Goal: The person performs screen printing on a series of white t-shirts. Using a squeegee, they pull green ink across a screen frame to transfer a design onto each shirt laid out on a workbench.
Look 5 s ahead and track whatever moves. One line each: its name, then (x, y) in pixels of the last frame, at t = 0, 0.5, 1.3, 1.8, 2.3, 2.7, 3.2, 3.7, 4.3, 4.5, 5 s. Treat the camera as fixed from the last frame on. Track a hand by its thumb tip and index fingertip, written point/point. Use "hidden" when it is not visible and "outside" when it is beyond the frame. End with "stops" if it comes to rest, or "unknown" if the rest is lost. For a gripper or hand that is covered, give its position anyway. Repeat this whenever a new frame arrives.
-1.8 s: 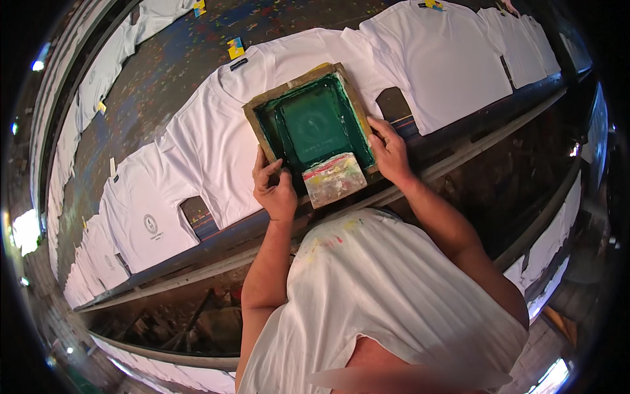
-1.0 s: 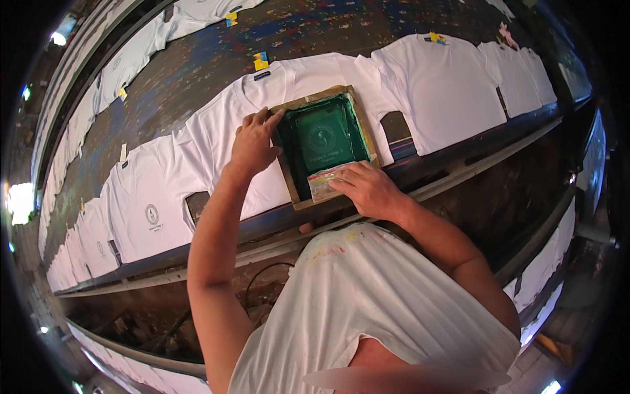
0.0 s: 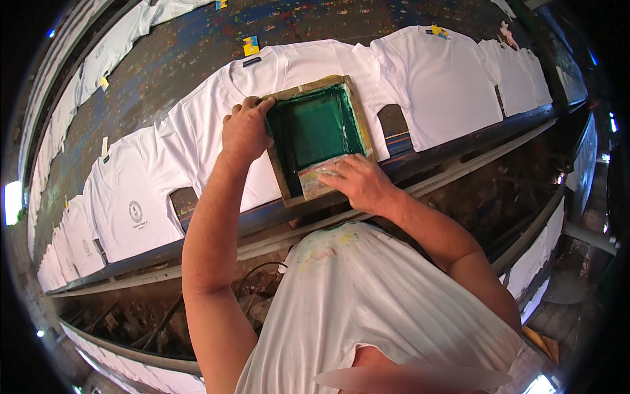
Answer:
wooden screen printing frame with green mesh: (316, 137) (319, 139) (318, 138) (311, 134) (312, 131) (332, 132) (453, 179) (479, 166) (502, 149) (511, 153) (510, 138)
paint-stained squeegee: (327, 178) (312, 120) (310, 106) (324, 174) (330, 183) (352, 189) (429, 225) (461, 208) (496, 188) (501, 187) (507, 172)
left hand: (264, 141)/(270, 102) (265, 139)/(270, 102) (263, 143)/(258, 97) (265, 141)/(247, 118) (274, 169)/(268, 146) (296, 170)/(295, 151) (421, 179)/(421, 174) (461, 167)/(462, 161) (497, 155)/(496, 151) (505, 154)/(504, 150) (496, 145)/(503, 131)
right hand: (344, 180)/(320, 174) (332, 118)/(311, 114) (328, 104)/(307, 99) (340, 179)/(320, 171) (358, 161)/(359, 135) (391, 138)/(385, 125) (477, 214)/(476, 200) (496, 198)/(493, 186) (515, 171)/(508, 162) (523, 177)/(518, 169) (528, 162)/(523, 155)

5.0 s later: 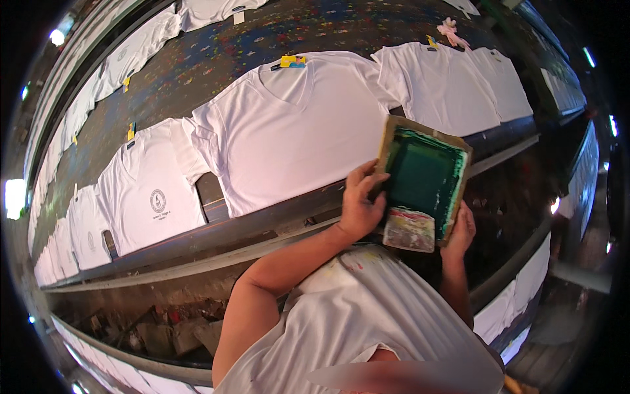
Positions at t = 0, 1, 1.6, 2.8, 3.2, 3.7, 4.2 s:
wooden screen printing frame with green mesh: (420, 179) (339, 136) (339, 136) (340, 137) (340, 138) (335, 136) (333, 135)
paint-stained squeegee: (409, 230) (358, 181) (356, 181) (344, 120) (338, 119) (351, 157) (348, 153)
left hand: (381, 195)/(386, 175) (311, 172)/(309, 162) (307, 171)/(305, 162) (299, 161)/(298, 144) (299, 158)/(299, 149) (299, 163)/(300, 145) (294, 167)/(297, 150)
right hand: (462, 209)/(457, 199) (392, 146)/(388, 133) (388, 148)/(386, 133) (356, 119)/(341, 115) (355, 120)/(335, 115) (368, 151)/(351, 151) (359, 158)/(341, 153)

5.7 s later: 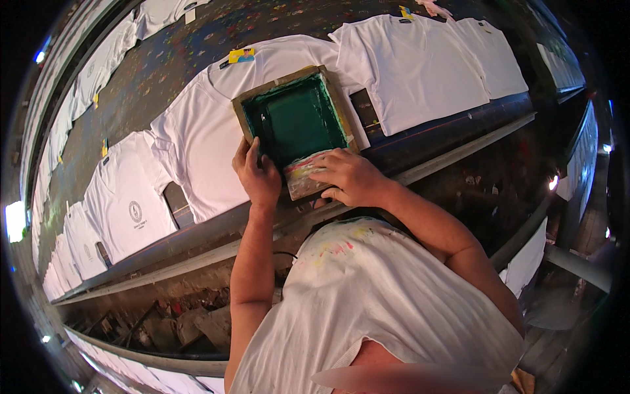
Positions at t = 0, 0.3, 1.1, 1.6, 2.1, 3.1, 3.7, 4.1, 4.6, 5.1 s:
wooden screen printing frame with green mesh: (294, 126) (294, 126) (401, 94) (459, 96) (444, 83) stops
paint-stained squeegee: (311, 175) (316, 179) (417, 145) (473, 135) (462, 123) (461, 125) (454, 123) (483, 109) (464, 115) (462, 108)
left hand: (263, 159)/(258, 138) (262, 167)/(265, 147) (370, 119)/(371, 110) (442, 117)/(448, 102) (429, 106)/(432, 96) (426, 108)/(427, 101) (419, 106)/(419, 95) (409, 79)/(412, 46) stops
right hand: (325, 191)/(312, 176) (353, 135)/(356, 114) (440, 106)/(435, 93) (488, 111)/(482, 102) (474, 99)/(470, 87) (474, 101)/(469, 90) (468, 99)/(465, 86) (485, 109)/(482, 100) (473, 132)/(469, 121) (474, 110)/(466, 102)

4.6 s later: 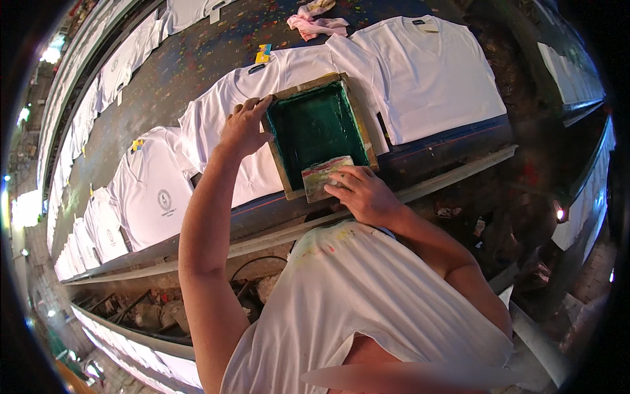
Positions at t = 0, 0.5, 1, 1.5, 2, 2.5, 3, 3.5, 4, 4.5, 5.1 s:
wooden screen printing frame with green mesh: (317, 134) (320, 132) (321, 134) (317, 134) (319, 136) (320, 133) (316, 131) (314, 125) (318, 125) (430, 166) (478, 166)
paint-stained squeegee: (328, 178) (327, 168) (311, 110) (321, 167) (311, 125) (312, 117) (320, 159) (325, 174) (329, 177) (415, 216) (462, 211)
left hand: (268, 138)/(270, 96) (275, 132)/(278, 95) (272, 132)/(276, 95) (269, 139)/(274, 100) (269, 132)/(275, 99) (268, 126)/(276, 98) (269, 130)/(270, 97) (283, 156)/(270, 136) (285, 164)/(285, 148) (392, 177)/(395, 168) (458, 175)/(458, 167)
right hand: (345, 199)/(330, 188) (351, 168)/(334, 160) (328, 106)/(313, 101) (339, 175)/(322, 167) (333, 128)/(312, 124) (329, 113)/(310, 111) (338, 162)/(318, 157) (336, 181)/(328, 162) (363, 125)/(360, 124) (474, 193)/(471, 179) (505, 193)/(500, 182)

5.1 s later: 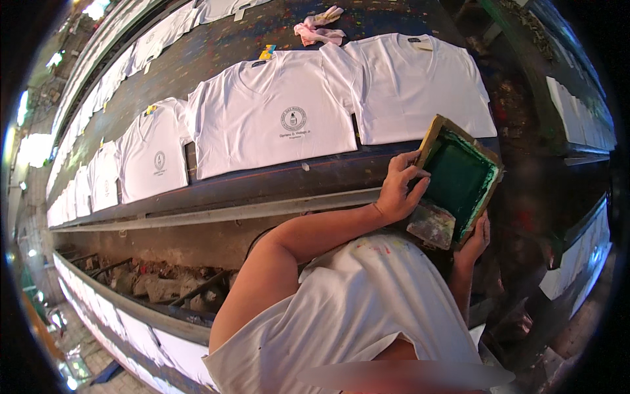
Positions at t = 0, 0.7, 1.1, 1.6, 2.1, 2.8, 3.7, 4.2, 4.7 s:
wooden screen printing frame with green mesh: (454, 181) (486, 160) (509, 170) (488, 132) (450, 111) (447, 109) (457, 113) (457, 110) (446, 107)
paint-stained squeegee: (431, 226) (470, 205) (490, 209) (490, 170) (460, 149) (458, 147) (462, 149) (464, 146) (457, 146)
left hand: (425, 182)/(425, 174) (464, 163)/(464, 155) (485, 167)/(493, 157) (466, 143)/(474, 127) (428, 130)/(431, 120) (427, 128)/(428, 120) (436, 133)/(444, 125) (438, 129)/(442, 124) (426, 126)/(428, 125)
right hand: (484, 217)/(481, 207) (512, 195)/(508, 185) (526, 210)/(525, 204) (516, 155)/(513, 149) (482, 130)/(480, 119) (480, 130)/(478, 118) (487, 133)/(486, 123) (487, 130)/(484, 122) (479, 128)/(477, 119)

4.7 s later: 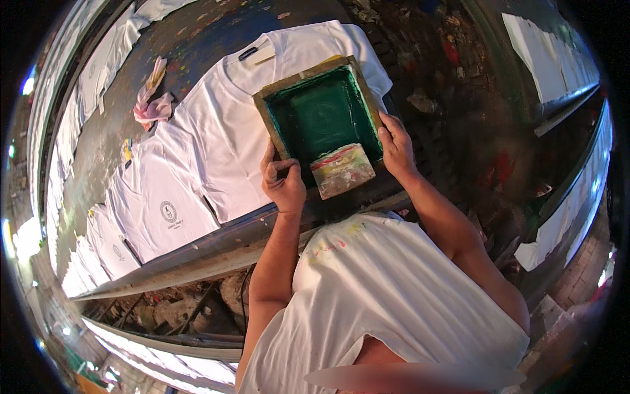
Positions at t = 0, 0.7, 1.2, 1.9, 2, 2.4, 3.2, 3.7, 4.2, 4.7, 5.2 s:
wooden screen printing frame with green mesh: (321, 120) (319, 120) (321, 123) (320, 128) (319, 128) (322, 129) (324, 132) (320, 131) (316, 126) (325, 129) (185, 239)
paint-stained squeegee: (342, 170) (339, 172) (335, 167) (320, 133) (327, 154) (324, 140) (313, 96) (330, 163) (343, 183) (344, 191) (240, 287)
left hand: (293, 163)/(293, 164) (292, 162)/(292, 162) (286, 164)/(280, 142) (278, 174)/(283, 148) (278, 175)/(283, 149) (278, 172)/(282, 146) (280, 170)/(280, 146) (282, 171)/(281, 149) (288, 164)/(281, 145) (288, 180)/(282, 165) (197, 282)/(180, 287)
right hand: (381, 128)/(379, 113) (364, 181)/(351, 166) (350, 170)/(336, 163) (345, 135)/(320, 128) (349, 157)/(327, 149) (345, 135)/(324, 134) (334, 98)/(311, 94) (351, 164)/(324, 157) (361, 172)/(358, 142) (385, 127)/(375, 112) (237, 191)/(229, 165)

